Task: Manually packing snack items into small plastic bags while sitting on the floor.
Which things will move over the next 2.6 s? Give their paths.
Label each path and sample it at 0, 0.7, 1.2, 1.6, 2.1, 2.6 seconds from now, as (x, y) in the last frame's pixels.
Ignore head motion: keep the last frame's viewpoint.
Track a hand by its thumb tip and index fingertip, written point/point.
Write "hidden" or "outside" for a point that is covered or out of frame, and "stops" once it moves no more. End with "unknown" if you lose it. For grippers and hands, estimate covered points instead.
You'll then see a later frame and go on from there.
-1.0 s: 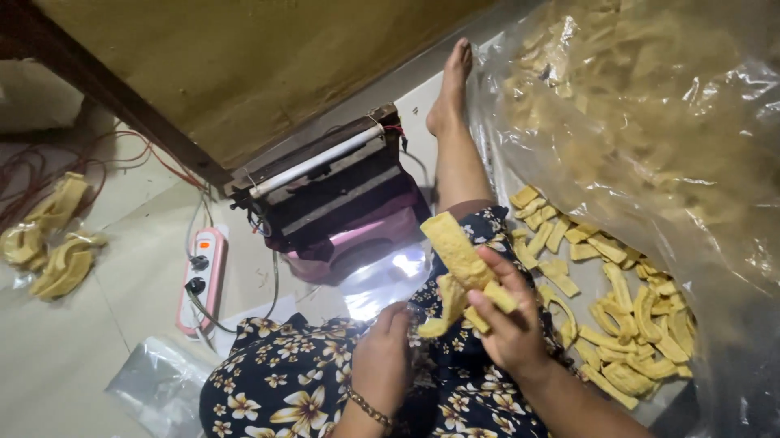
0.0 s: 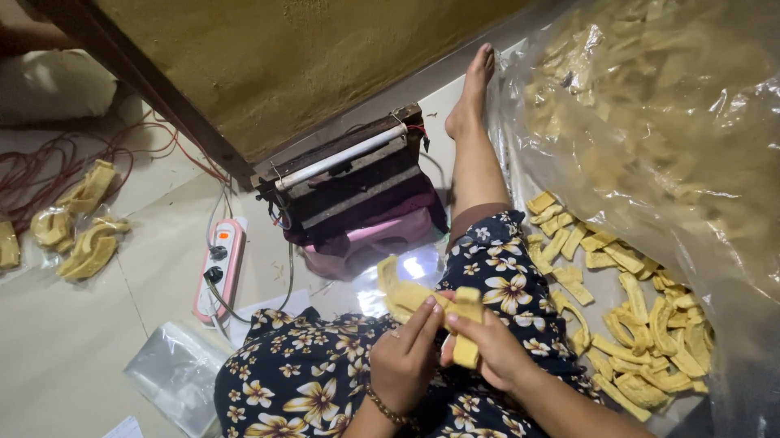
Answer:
bunch of yellow snack strips: (436, 311) (418, 306) (422, 328) (419, 363) (433, 390) (425, 348)
small clear plastic bag: (427, 335) (418, 326) (411, 342) (419, 357) (439, 382) (431, 338)
left hand: (430, 330)/(438, 307) (420, 329)/(423, 298) (415, 335)/(395, 271) (419, 368)/(422, 337) (425, 356)/(440, 348) (444, 357)/(424, 301)
right hand: (452, 320)/(441, 296) (445, 328)/(422, 270) (432, 315)/(434, 305) (434, 339)/(416, 315) (507, 304)/(511, 305) (577, 258)/(575, 249)

